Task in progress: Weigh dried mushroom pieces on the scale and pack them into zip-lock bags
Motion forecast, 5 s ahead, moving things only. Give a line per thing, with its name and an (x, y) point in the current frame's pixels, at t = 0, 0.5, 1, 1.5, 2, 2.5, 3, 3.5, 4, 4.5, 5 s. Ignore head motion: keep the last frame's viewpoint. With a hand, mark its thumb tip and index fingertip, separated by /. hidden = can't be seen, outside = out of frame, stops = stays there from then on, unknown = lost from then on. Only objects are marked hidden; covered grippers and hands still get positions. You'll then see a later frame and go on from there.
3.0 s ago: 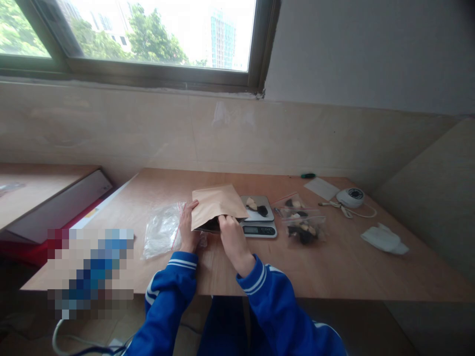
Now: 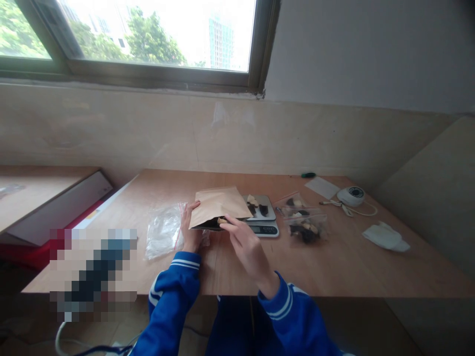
clear zip-lock bag: hidden hidden hidden hidden hidden hidden hidden hidden hidden (202, 238) (195, 250)
curled brown dried mushroom piece: (222, 220) (266, 195) (264, 202) (262, 200) (266, 202) stops
right hand: (233, 233)/(219, 226) (271, 196)/(270, 192) (271, 207)/(264, 201) (268, 200)/(263, 195) (270, 214)/(258, 209) (220, 221)/(221, 221) (215, 223)/(217, 225) (209, 226)/(208, 224) (273, 216)/(270, 213) (287, 238)/(279, 230) (284, 238)/(278, 229)

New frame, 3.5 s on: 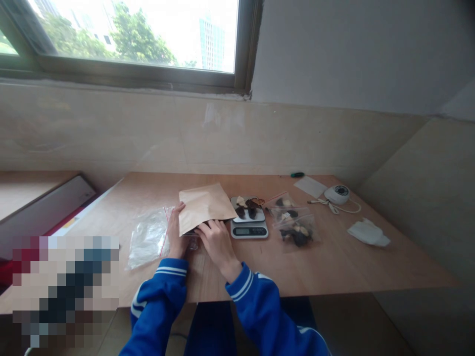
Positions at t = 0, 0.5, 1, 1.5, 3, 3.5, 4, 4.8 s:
clear zip-lock bag: hidden hidden (190, 243) (183, 257) (194, 258) (226, 241) (218, 251) (233, 256)
left hand: (192, 218)/(184, 206) (189, 217)/(184, 205) (183, 217)/(186, 204) (176, 240)/(180, 240) (196, 249)/(195, 245) (224, 244)/(227, 243) (213, 247)/(212, 241) (220, 266)/(220, 270)
right hand: (195, 231)/(195, 229) (262, 217)/(259, 215) (275, 239)/(268, 231) (273, 239)/(268, 230) (209, 243)/(205, 237) (234, 245)/(237, 250) (238, 250)/(239, 237) (243, 257)/(250, 265)

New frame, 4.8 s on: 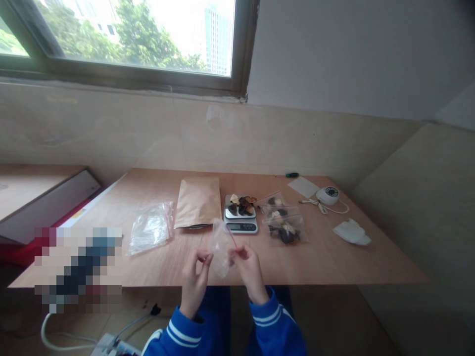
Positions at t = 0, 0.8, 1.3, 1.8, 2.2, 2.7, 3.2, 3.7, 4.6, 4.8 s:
clear zip-lock bag: (222, 248) (254, 254) (250, 255) stops
small brown dried mushroom piece: hidden hidden hidden hidden hidden (208, 231) (230, 210) stops
left hand: (209, 256)/(208, 259) (191, 220)/(196, 215) (186, 208)/(189, 204) (195, 220)/(198, 216) (193, 219)/(196, 216) (190, 210)/(192, 208) (163, 220)/(163, 211) (107, 254)/(74, 259) (117, 264)/(83, 276) (119, 262)/(85, 275)
right hand: (229, 249)/(235, 256) (229, 250)/(219, 243) (202, 233)/(196, 233) unknown

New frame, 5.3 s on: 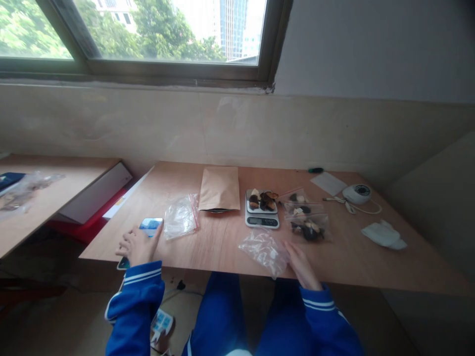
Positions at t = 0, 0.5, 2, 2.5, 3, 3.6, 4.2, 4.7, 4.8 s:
clear zip-lock bag: (264, 252) (249, 253) (240, 229) stops
black dried mushroom piece: (253, 199) (253, 199) (253, 199) (253, 199) (253, 199) (254, 199) (262, 193) (243, 227) (241, 227)
left hand: (162, 223)/(139, 229) (249, 248)/(247, 246) (232, 220)/(235, 215) unknown
right hand: (283, 242)/(280, 243) (252, 248)/(250, 244) (266, 205)/(262, 201) (261, 200)/(262, 196) (246, 215)/(243, 213) (255, 202)/(250, 197) (265, 191)/(261, 188) (262, 203)/(255, 199) (265, 205)/(262, 199)

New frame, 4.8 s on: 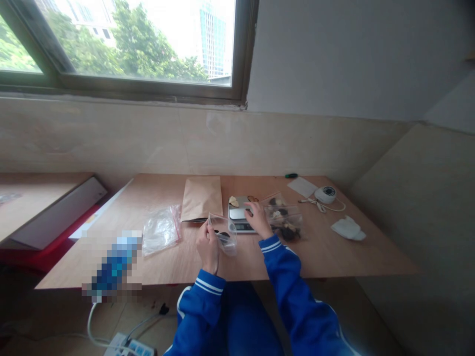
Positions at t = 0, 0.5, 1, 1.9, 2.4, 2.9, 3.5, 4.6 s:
clear zip-lock bag: (224, 235) (225, 235) (221, 238) (221, 239) (218, 240) (221, 239) (231, 243) (231, 243)
pale dried mushroom piece: (233, 201) (233, 201) (233, 201) (234, 203) (220, 248) (222, 245) (237, 242) (237, 241)
left hand: (209, 226)/(211, 220) (210, 225)/(211, 219) (206, 226)/(208, 221) (206, 227)/(210, 222) (205, 229)/(209, 223) (205, 228)/(202, 225) (215, 230)/(215, 233) (216, 230)/(217, 230)
right hand: (246, 211)/(243, 205) (235, 207)/(231, 202) (251, 202)/(247, 201) (235, 205)/(232, 203) (228, 235)/(233, 217) (240, 233)/(237, 230) (252, 229)/(250, 227) (248, 228)/(247, 224)

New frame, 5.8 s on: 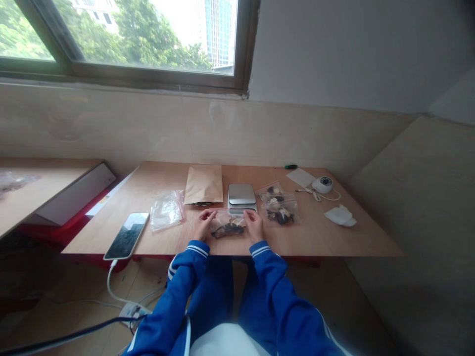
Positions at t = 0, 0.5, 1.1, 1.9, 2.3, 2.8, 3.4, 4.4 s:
right hand: (245, 212)/(244, 212) (233, 212)/(232, 203) (219, 213)/(219, 212) (221, 209)/(221, 211) (224, 210)/(224, 213) (226, 209)/(224, 213) (230, 211)/(227, 217) (235, 216)/(228, 219)

